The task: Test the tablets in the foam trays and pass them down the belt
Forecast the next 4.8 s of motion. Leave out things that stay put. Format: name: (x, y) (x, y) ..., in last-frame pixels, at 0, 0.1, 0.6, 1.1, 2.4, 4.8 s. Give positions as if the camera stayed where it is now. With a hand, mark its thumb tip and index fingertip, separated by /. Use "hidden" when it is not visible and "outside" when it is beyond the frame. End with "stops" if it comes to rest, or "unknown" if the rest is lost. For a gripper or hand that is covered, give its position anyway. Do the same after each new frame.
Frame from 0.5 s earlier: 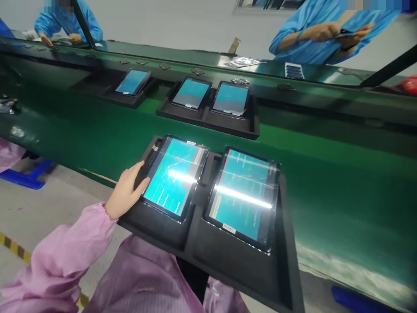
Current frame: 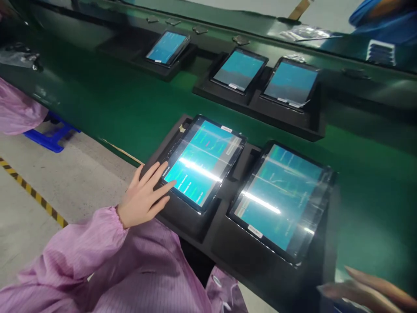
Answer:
white earphone cable: hidden hidden outside (356, 242) (394, 265) (400, 235)
left hand: (165, 194)/(177, 181) (168, 198)/(181, 183) (169, 203)/(182, 180) (158, 184)/(169, 165) (178, 141)/(174, 151) (178, 147)/(168, 146)

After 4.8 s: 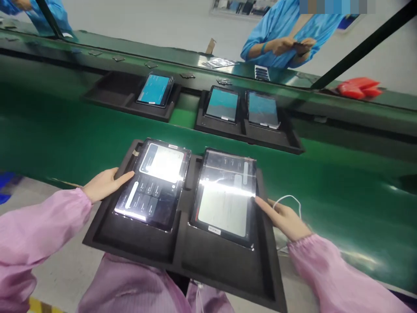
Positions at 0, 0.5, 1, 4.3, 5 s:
white earphone cable: (291, 198) (271, 230) (262, 221) (278, 261) (258, 273)
left hand: (134, 172)/(128, 171) (170, 194)/(176, 183) (142, 180)/(149, 168) (134, 194)/(145, 184) (153, 229)/(165, 212)
right hand: (256, 198)/(257, 201) (233, 192)/(214, 183) (230, 188)/(210, 182) (255, 227)/(238, 222) (228, 236)/(218, 239)

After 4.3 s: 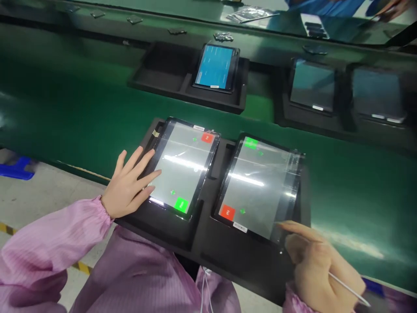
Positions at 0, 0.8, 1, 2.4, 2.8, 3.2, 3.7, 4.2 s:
black foam tray: (208, 202) (208, 202) (208, 202) (211, 206) (237, 204) (350, 229) outside outside
black tablet: (182, 167) (182, 167) (182, 167) (177, 163) (203, 164) (304, 184) outside outside
black tablet: (259, 189) (259, 189) (259, 189) (257, 189) (294, 197) outside outside outside
black foam tray: (189, 76) (189, 76) (189, 76) (189, 76) (189, 76) (189, 76) (189, 76) (277, 69)
black tablet: (216, 68) (216, 68) (216, 68) (216, 68) (216, 68) (216, 68) (216, 68) (339, 47)
white earphone cable: (349, 290) (314, 297) (337, 253) hidden hidden hidden (326, 299) (377, 300)
left hand: (150, 184)/(162, 173) (172, 222)/(185, 205) (170, 223)/(189, 203) (127, 182)/(126, 166) (156, 184)/(159, 162) (243, 182)/(238, 164) (273, 162)/(274, 161) (227, 93)/(216, 95)
right hand: (312, 240)/(280, 227) (266, 242)/(251, 242) (294, 210)/(267, 199) unknown

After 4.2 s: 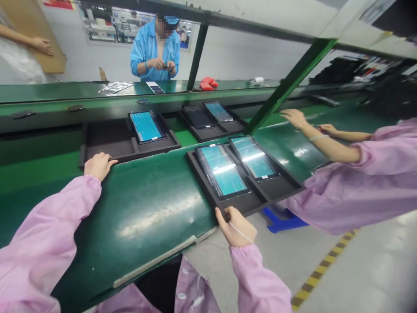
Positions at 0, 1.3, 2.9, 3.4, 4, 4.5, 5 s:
black foam tray: (244, 177) (272, 167) (245, 174) hidden hidden hidden hidden
black tablet: (222, 170) (249, 159) (245, 164) hidden hidden hidden hidden
black tablet: (254, 158) (278, 151) hidden hidden hidden hidden hidden
black foam tray: (129, 141) hidden (160, 216) (169, 228) (169, 228) (170, 228) (122, 218)
black tablet: (146, 127) hidden (143, 177) (140, 192) (142, 189) (146, 188) (143, 184)
white earphone cable: (241, 233) (267, 204) (214, 209) (221, 202) (231, 193) (199, 157) (219, 199)
right hand: (218, 207)/(225, 215) (248, 189)/(254, 193) (185, 201)/(200, 190) unknown

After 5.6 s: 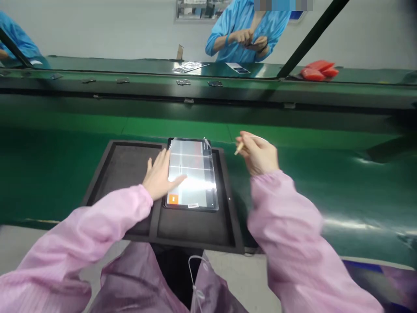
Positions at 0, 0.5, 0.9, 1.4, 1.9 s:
white earphone cable: (259, 139) (231, 129) (226, 131) (227, 129) (225, 131)
left hand: (185, 176)/(171, 150) (186, 212)/(173, 167) stops
right hand: (239, 134)/(240, 135) (214, 125)/(211, 128) (207, 129)/(206, 135) (211, 126)/(208, 134) (206, 129)/(204, 136)

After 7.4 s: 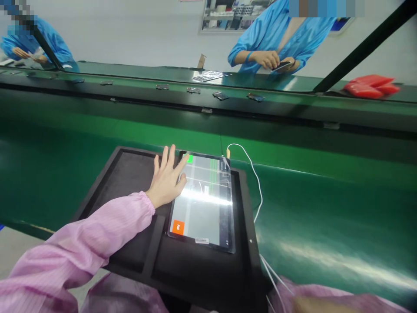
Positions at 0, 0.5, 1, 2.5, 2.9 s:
black tablet: (203, 200) (203, 200) (203, 200) (219, 224) (216, 228)
left hand: (180, 174)/(188, 155) (182, 178)/(192, 165) (184, 176)/(188, 162) (178, 185)/(183, 194) (185, 189)/(188, 195)

